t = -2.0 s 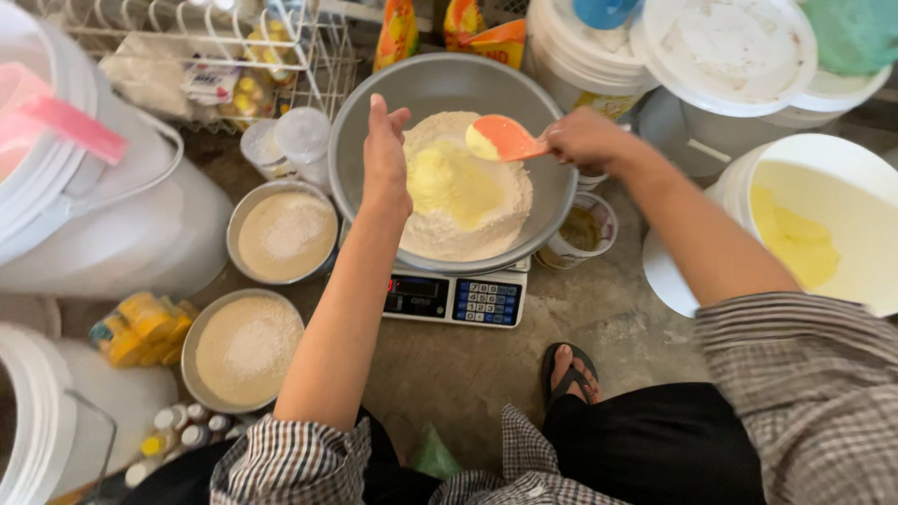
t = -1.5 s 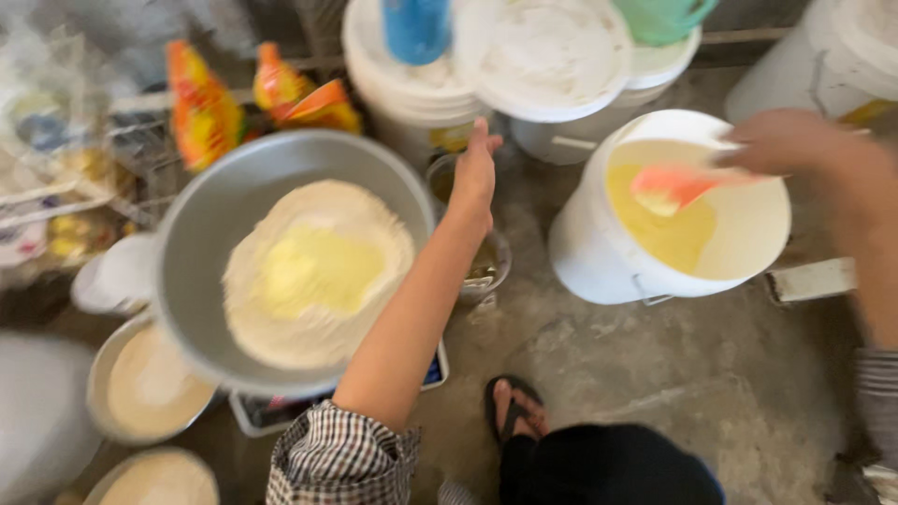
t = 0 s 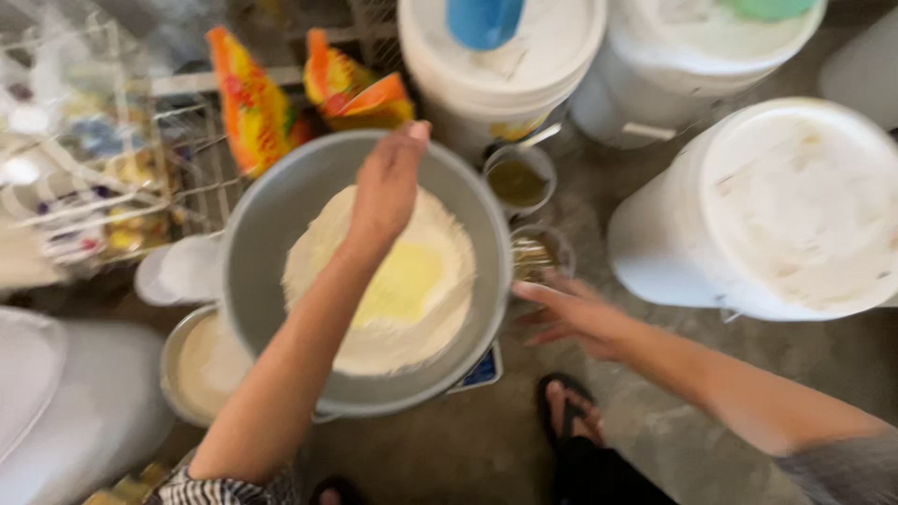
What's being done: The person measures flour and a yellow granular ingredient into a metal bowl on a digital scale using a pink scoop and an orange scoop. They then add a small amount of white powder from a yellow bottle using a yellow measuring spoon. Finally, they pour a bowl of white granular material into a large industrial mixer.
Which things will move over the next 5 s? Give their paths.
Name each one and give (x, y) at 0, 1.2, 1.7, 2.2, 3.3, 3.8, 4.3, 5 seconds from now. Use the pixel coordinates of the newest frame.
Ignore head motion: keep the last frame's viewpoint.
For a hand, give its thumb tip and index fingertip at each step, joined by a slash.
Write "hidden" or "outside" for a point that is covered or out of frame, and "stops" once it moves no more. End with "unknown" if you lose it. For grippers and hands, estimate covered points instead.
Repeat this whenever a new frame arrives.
large grey metal bowl (first batch): (366, 272) outside outside hidden hidden hidden hidden hidden
large grey metal bowl (second batch): hidden hidden hidden hidden outside (400, 253) (413, 260) (413, 260)
left hand: (421, 135)/(426, 139) outside outside (719, 317)/(686, 254) outside (370, 273)/(334, 247) outside outside
right hand: (528, 292)/(522, 277) outside outside (742, 326)/(718, 278) outside (517, 252)/(513, 228) (125, 298)/(100, 221) outside

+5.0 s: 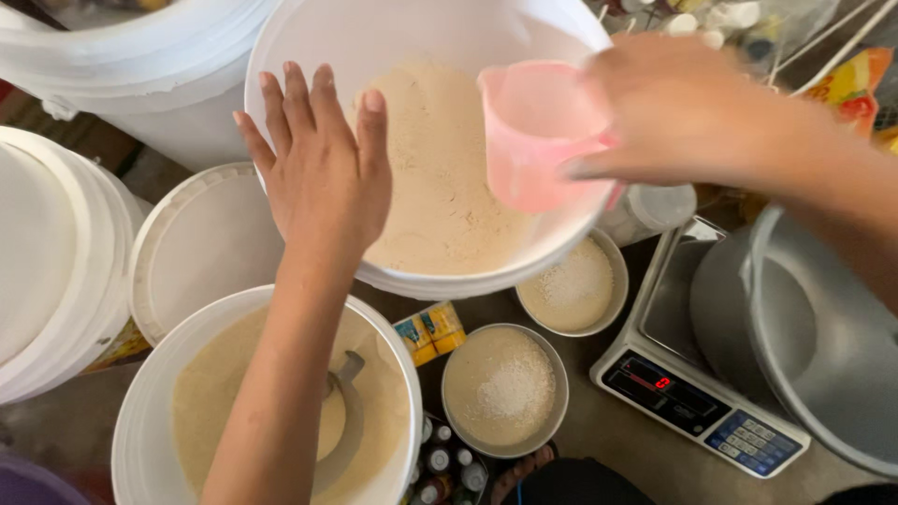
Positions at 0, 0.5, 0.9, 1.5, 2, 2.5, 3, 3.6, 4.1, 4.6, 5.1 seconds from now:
pink plastic scoop cup: (544, 136) (469, 159) (442, 198) (426, 183) (582, 44) outside outside (410, 145) (421, 191) (678, 16) outside
left hand: (372, 102)/(321, 74) (381, 106)/(326, 78) (387, 108)/(322, 78) (370, 106)/(311, 69) outside (856, 199)/(791, 172) (689, 105)/(700, 44) (360, 115)/(283, 66) (337, 107)/(272, 50) outside outside/(860, 190)
right hand: (580, 177)/(623, 108) (461, 163)/(476, 138) (442, 223)/(444, 219) (436, 133)/(451, 148) (691, 10)/(695, 35) outside (887, 181)/outside (397, 196)/(396, 195) (449, 144)/(464, 153) (796, 6)/(790, 35) (881, 346)/(887, 338)

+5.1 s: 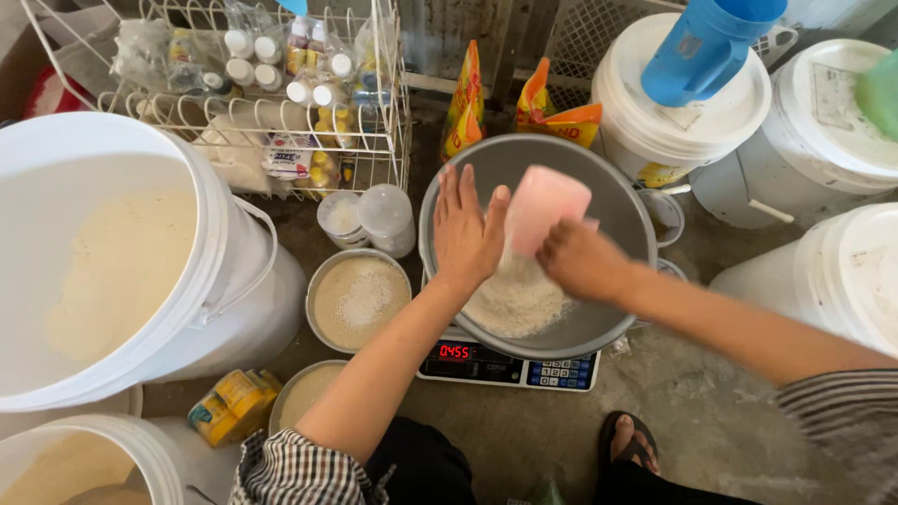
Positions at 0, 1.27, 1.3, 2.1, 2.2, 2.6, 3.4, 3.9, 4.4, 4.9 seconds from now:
pink plastic scoop cup: (544, 210) (249, 287) (243, 294) (100, 234) (82, 210) (385, 84) (476, 119) (124, 237) (197, 316) (28, 217)
left hand: (500, 188)/(461, 160) (4, 290)/outside (3, 291)/outside outside outside (217, 83)/(212, 34) (236, 125)/(242, 91) outside outside outside
right hand: (559, 257)/(562, 249) (223, 300)/(234, 303) (212, 304)/(222, 307) (130, 165)/(132, 181) (129, 138)/(131, 150) (462, 45)/(468, 64) (504, 142)/(514, 137) (147, 257)/(151, 240) (183, 307)/(187, 304) (101, 177)/(108, 181)

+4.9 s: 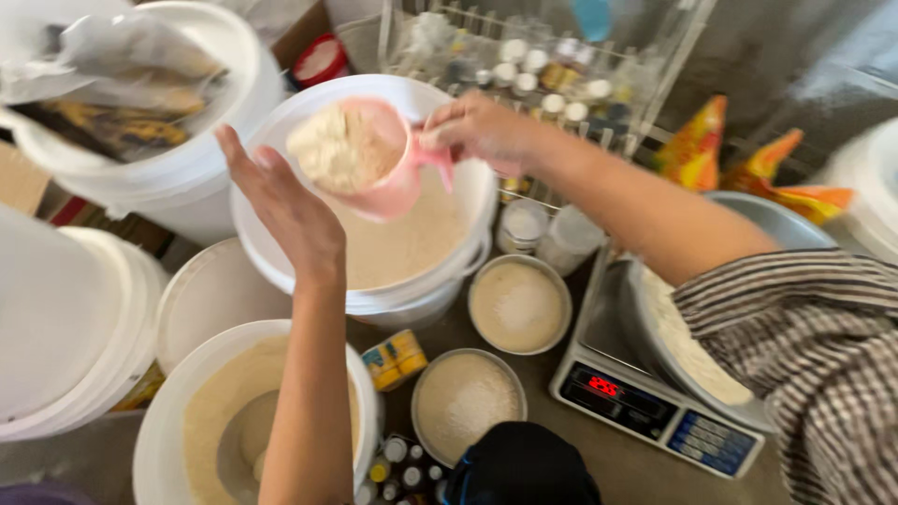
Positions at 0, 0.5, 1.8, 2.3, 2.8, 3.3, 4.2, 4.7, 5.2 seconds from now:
pink plastic scoop cup: (365, 157) (804, 207) (801, 265) (813, 312) (497, 185) (444, 171) hidden hidden hidden
left hand: (262, 148)/(222, 124) (670, 168)/(649, 155) (654, 186)/(627, 178) (638, 180)/(619, 175) (336, 125)/(321, 95) (325, 130)/(300, 98) outside outside outside
right hand: (431, 141)/(424, 145) (804, 272)/(791, 246) (786, 297)/(802, 301) (871, 323)/(859, 311) (502, 206)/(485, 176) (466, 186)/(464, 183) outside outside outside

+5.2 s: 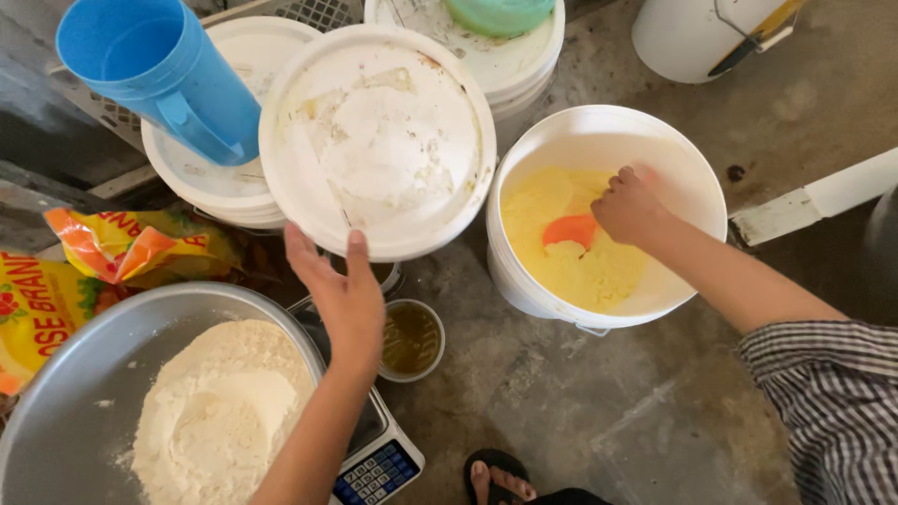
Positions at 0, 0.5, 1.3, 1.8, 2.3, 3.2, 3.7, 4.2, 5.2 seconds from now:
orange plastic scoop: (571, 233) (575, 194) (587, 178) (234, 370) (568, 145) (602, 205) (277, 317) (440, 122) (609, 199)
stained white bucket lid: (377, 140) (387, 219) stops
left hand: (356, 238)/(291, 226) (413, 197)/(378, 173) (372, 235)/(397, 217) (9, 455)/(79, 394) (337, 231)/(362, 207) (376, 244)/(400, 223) (23, 410)/(90, 353) (6, 411)/(81, 353) (112, 356)/(181, 316)
right hand: (613, 225)/(608, 219) (593, 210)/(595, 210) (636, 191)/(647, 181) (294, 358)/(275, 335) (636, 174)/(638, 164) (655, 209)/(652, 210) (317, 312)/(329, 287) (533, 161)/(527, 145) (669, 200)/(667, 213)

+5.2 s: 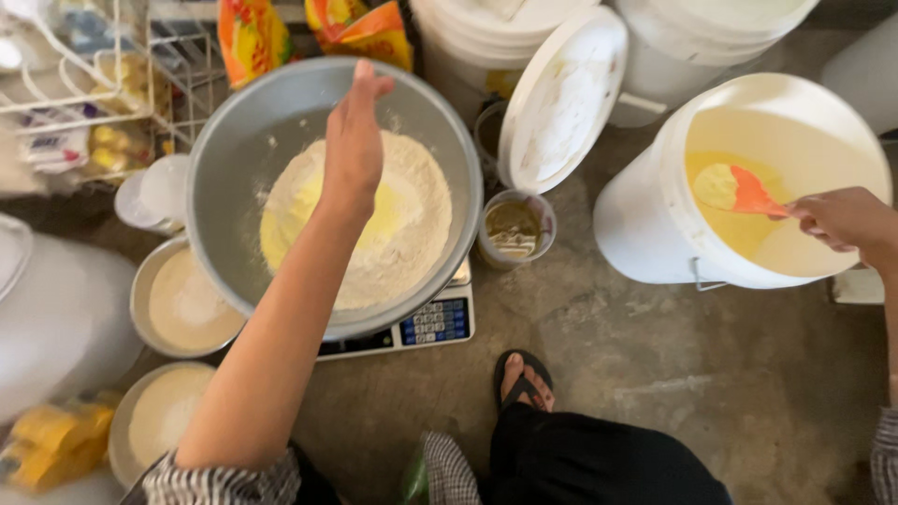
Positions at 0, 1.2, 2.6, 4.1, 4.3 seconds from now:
orange plastic scoop: (735, 191) (725, 201) (554, 49) (696, 202) (713, 191)
stained white bucket lid: (564, 98) (564, 98) (564, 98) (575, 101) (579, 87)
left hand: (359, 74)/(387, 86) (316, 52)/(353, 74) (262, 66)/(303, 87) (534, 102)/(512, 76) (536, 70)/(523, 45)
right hand: (796, 211)/(784, 224) (742, 207)/(752, 206) (639, 104)/(624, 71) (740, 213)/(728, 224) (764, 210)/(754, 218)

